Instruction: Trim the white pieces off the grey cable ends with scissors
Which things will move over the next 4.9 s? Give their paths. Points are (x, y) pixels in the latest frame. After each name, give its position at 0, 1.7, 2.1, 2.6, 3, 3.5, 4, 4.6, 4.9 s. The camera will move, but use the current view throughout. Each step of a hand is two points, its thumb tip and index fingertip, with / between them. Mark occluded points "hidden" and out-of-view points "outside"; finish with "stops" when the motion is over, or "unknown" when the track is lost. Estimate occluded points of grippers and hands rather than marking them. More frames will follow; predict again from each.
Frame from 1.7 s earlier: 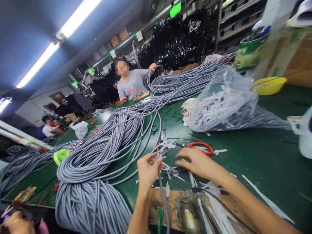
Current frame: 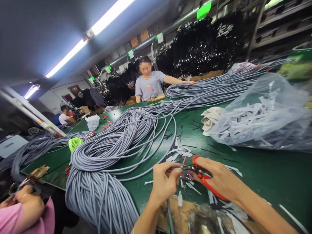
red-handled scissors: (202, 174) (226, 168) stops
grey cable: (169, 209) hidden outside outside outside outside hidden hidden hidden
grey cable: hidden hidden (141, 156) (139, 164) (137, 172) (134, 181) (147, 179) stops
thin metal blade: hidden hidden hidden hidden hidden (184, 165) (190, 157) (189, 155) (186, 157)
right hand: (192, 169)/(195, 172) (180, 168)/(173, 167) (183, 168)/(183, 173) (182, 171)/(173, 170) (167, 174)/(161, 175) (192, 164)/(187, 166) (190, 152)/(188, 156) (191, 154)/(187, 158) (190, 157)/(186, 161)

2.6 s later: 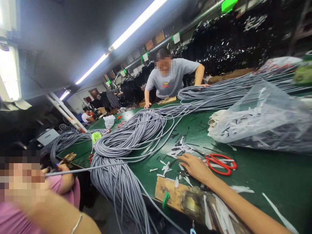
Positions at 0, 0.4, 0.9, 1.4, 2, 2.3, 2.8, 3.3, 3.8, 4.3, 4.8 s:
grey cable: (146, 153) (144, 158) (142, 165) (152, 163) (150, 164) (151, 163) (152, 162) (151, 164) (149, 160) (150, 160) (150, 164)
thin metal blade: hidden hidden (185, 158) (187, 149) (186, 146) (183, 148) (184, 149) (182, 151) (183, 150) (183, 151) (179, 153)
right hand: (182, 162)/(175, 161) (170, 164)/(165, 165) (192, 157)/(187, 159) (186, 144)/(187, 149) (186, 145)/(185, 150) (185, 147)/(183, 151) (184, 148)/(183, 155) (182, 154)/(179, 159) (186, 148)/(185, 153) (184, 149)/(184, 156) (183, 153)/(182, 158)

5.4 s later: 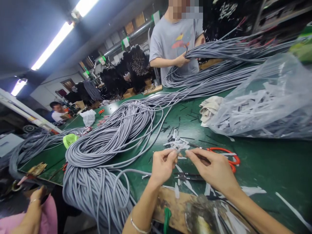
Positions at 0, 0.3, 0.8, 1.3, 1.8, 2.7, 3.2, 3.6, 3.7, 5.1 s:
grey cable: (140, 172) (141, 171) (145, 169) (152, 158) (152, 156) (150, 162) (146, 158) (145, 159) (145, 158) (149, 163)
left hand: (179, 149)/(180, 161) (180, 151)/(182, 163) (180, 153)/(186, 158) (179, 153)/(183, 157) (183, 154)/(184, 159) (183, 153)/(185, 152) (177, 153)/(181, 151) (177, 154)/(182, 152) (177, 154)/(182, 152) (183, 155)/(184, 151)
right hand: (187, 151)/(185, 158) (185, 152)/(184, 160) (187, 153)/(184, 160) (186, 152)/(185, 160) (187, 153)/(184, 161) (186, 159)/(184, 165) (190, 152)/(187, 154) (190, 152)/(188, 156) (190, 151)/(188, 155) (185, 153)/(183, 154)

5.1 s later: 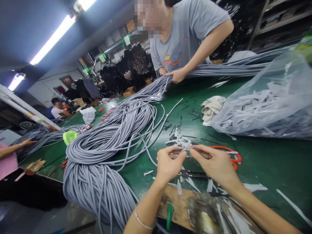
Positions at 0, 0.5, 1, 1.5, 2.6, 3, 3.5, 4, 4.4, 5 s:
grey cable: (152, 160) (154, 160) (157, 162) (157, 162) (152, 158) (154, 155) (159, 153) (151, 155) (151, 153) (155, 159)
left hand: (187, 152)/(187, 148) (185, 144)/(185, 152) (190, 146)/(187, 153) (191, 147)/(189, 158) (181, 155)/(185, 156) (187, 152)/(189, 145) (197, 158)/(199, 166) (184, 154)/(191, 154) (185, 154)/(190, 154) (182, 152)/(190, 153)
right hand: (190, 150)/(186, 151) (188, 152)/(186, 154) (187, 150)/(190, 154) (189, 147)/(192, 148) (194, 154)/(195, 163) (190, 154)/(190, 164) (194, 148)/(195, 160) (190, 147)/(203, 162) (192, 148)/(196, 159) (187, 151)/(192, 162)

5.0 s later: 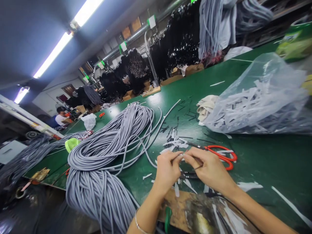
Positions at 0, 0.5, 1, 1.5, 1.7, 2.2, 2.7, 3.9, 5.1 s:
red-handled scissors: (220, 155) (220, 155) (220, 155) (220, 155) (220, 155) (220, 155) (220, 155) (220, 155) (200, 145)
small black snips: (191, 175) (191, 175) (183, 171) (184, 155) (183, 159) (191, 157) (201, 160) (197, 154) (190, 179)
grey cable: (152, 162) (154, 161) (147, 159) (151, 157) (152, 156) (153, 156) (155, 160) (153, 156) (145, 149)
left hand: (178, 154)/(186, 154) (181, 158)/(188, 152) (166, 152)/(172, 143) (173, 163)/(185, 169) (174, 164)/(185, 172) (178, 161)/(188, 166) (189, 160)/(193, 153) (180, 148)/(179, 149) (168, 148)/(174, 150)
right hand: (180, 153)/(186, 164) (185, 148)/(195, 157) (189, 167)/(185, 173) (186, 153)/(180, 157) (185, 158)/(180, 164) (191, 154)/(187, 160) (188, 152)/(190, 162) (183, 151)/(182, 158) (202, 148)/(201, 149)

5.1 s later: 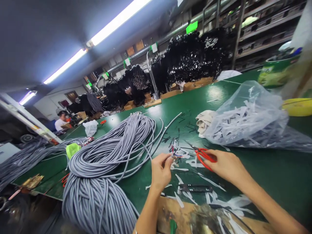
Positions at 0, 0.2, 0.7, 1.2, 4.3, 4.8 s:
red-handled scissors: (202, 155) (198, 164) (199, 170) (200, 169) (223, 169) hidden
grey cable: (150, 156) (150, 156) (152, 161) (152, 155) outside outside
left hand: (172, 156)/(178, 158) (169, 156)/(175, 159) (176, 160)/(181, 164) (173, 157)/(180, 166) (105, 152)/(108, 158) unknown
right hand: (204, 159)/(203, 159) (188, 160)/(190, 157) (188, 164)/(197, 170) (187, 163)/(196, 169) (194, 177)/(192, 181) (203, 173)/(206, 179)

